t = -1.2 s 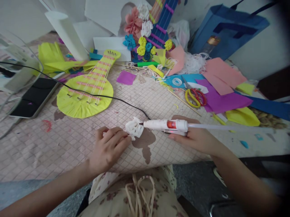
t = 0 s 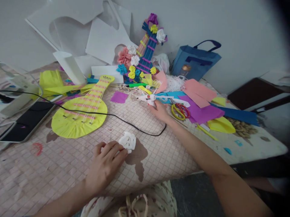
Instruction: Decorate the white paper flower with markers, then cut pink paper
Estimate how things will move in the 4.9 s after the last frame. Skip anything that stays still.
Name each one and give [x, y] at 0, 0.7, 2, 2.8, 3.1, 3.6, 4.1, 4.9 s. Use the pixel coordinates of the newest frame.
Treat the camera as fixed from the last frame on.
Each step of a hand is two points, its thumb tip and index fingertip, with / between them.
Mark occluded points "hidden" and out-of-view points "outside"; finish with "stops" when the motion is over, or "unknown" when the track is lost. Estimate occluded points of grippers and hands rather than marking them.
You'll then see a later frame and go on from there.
white paper flower: [127, 142] [129, 140] [127, 140] [127, 139] [126, 139] [126, 137] stops
left hand: [124, 154]/[128, 154] [126, 151]/[126, 150] [124, 147]/[124, 139] [124, 144]/[125, 137] [127, 146]/[124, 135] [125, 144]/[124, 135] [122, 146]/[119, 134] [114, 151]/[115, 144]
right hand: [150, 106]/[150, 104] [149, 104]/[149, 97] [133, 147]/[130, 134] [134, 143]/[129, 134] [134, 144]/[130, 134] [133, 142]/[129, 132] [134, 141]/[129, 131] [174, 117]/[173, 115]

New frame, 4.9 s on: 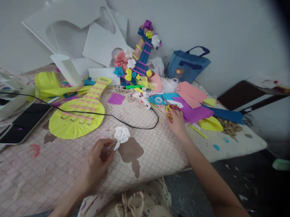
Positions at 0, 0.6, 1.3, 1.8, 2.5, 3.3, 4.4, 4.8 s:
thin wooden stick: [161, 112] [160, 109] [148, 118] [144, 118] [122, 148] [120, 148] [121, 152] [122, 152]
left hand: [111, 150]/[112, 143] [106, 153]/[111, 144] [113, 150]/[112, 151] [111, 148]/[109, 151] [111, 150]/[112, 149] [112, 151]/[116, 144] [114, 152]/[120, 148] [117, 152]/[120, 149]
right hand: [168, 117]/[167, 115] [167, 115]/[164, 113] [157, 117]/[154, 115] [153, 118]/[151, 117] [136, 149]/[132, 148] [135, 149]/[131, 149] [135, 150]/[130, 150] [138, 150]/[135, 150]

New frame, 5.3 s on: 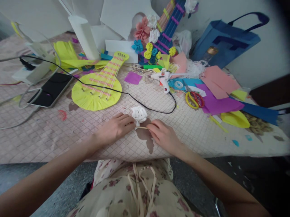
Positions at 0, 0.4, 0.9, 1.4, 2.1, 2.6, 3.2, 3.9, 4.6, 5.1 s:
right hand: [151, 130]/[147, 130] [144, 132]/[142, 133] [138, 129]/[139, 132] [137, 130]/[138, 132] [141, 129]/[139, 130] [139, 129]/[137, 130] [138, 130]/[138, 131] [139, 130]/[139, 131] [139, 129]/[140, 130] [141, 129]/[141, 128]

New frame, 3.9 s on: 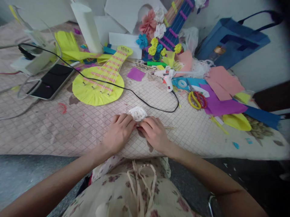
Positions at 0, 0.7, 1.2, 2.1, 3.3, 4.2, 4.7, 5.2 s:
white hot glue gun: [166, 76] [166, 76] [166, 76] [166, 76] [166, 76] [166, 76] [167, 76] [170, 118]
thin wooden stick: [147, 127] [147, 126] [148, 125] [149, 126] [147, 128] [179, 92] hidden hidden
left hand: [135, 126]/[134, 127] [136, 126]/[134, 126] [135, 125]/[134, 125] [137, 126]/[136, 126] [133, 128]/[136, 126] [132, 124]/[134, 124] [129, 126]/[133, 125] [131, 128]/[132, 127]
right hand: [140, 127]/[140, 128] [141, 127]/[141, 128] [143, 126]/[142, 126] [141, 126]/[140, 127] [151, 130]/[149, 131] [180, 90]/[178, 91] [165, 85]/[167, 86] [169, 128]/[171, 127]

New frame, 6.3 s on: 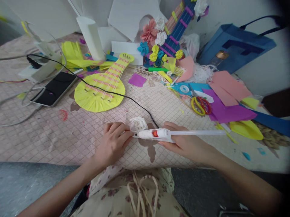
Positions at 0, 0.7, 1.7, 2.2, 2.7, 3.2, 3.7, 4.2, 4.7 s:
white hot glue gun: [155, 134] [172, 125] [168, 88] [171, 87] [173, 90] stops
left hand: [132, 136]/[133, 136] [132, 135]/[133, 134] [133, 132]/[134, 132] [133, 132]/[134, 132] [133, 132]/[134, 131] [134, 133]/[134, 132] [133, 129]/[131, 123] [133, 127]/[132, 118] [138, 130]/[142, 112]
right hand: [159, 142]/[162, 140] [170, 135]/[173, 134] [166, 93]/[167, 91] [171, 99]/[175, 91] [149, 130]/[150, 120] [141, 131]/[140, 120] [142, 131]/[139, 120] stops

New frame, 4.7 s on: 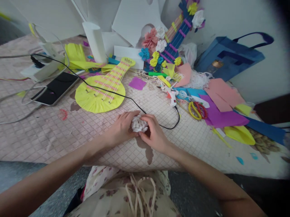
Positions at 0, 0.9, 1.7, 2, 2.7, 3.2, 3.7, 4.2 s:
white paper flower: [139, 124] [140, 86] [139, 98] [136, 92] [141, 100] [144, 104] [145, 106] [145, 106]
white hot glue gun: [172, 95] [172, 95] [172, 95] [172, 95] [174, 93] [156, 79] [154, 81] [155, 82]
left hand: [137, 131]/[141, 115] [138, 95]/[140, 71] [135, 104]/[136, 87] [133, 99]/[131, 81] [136, 106]/[137, 88] [138, 112]/[141, 93] [140, 114]/[143, 95] [140, 113]/[142, 94]
right hand: [141, 132]/[139, 120] [161, 103]/[158, 98] [161, 121]/[156, 113] [162, 118]/[157, 112] [173, 99]/[174, 101] [156, 89]/[157, 89] [156, 89]/[157, 87] [167, 88]/[166, 88]

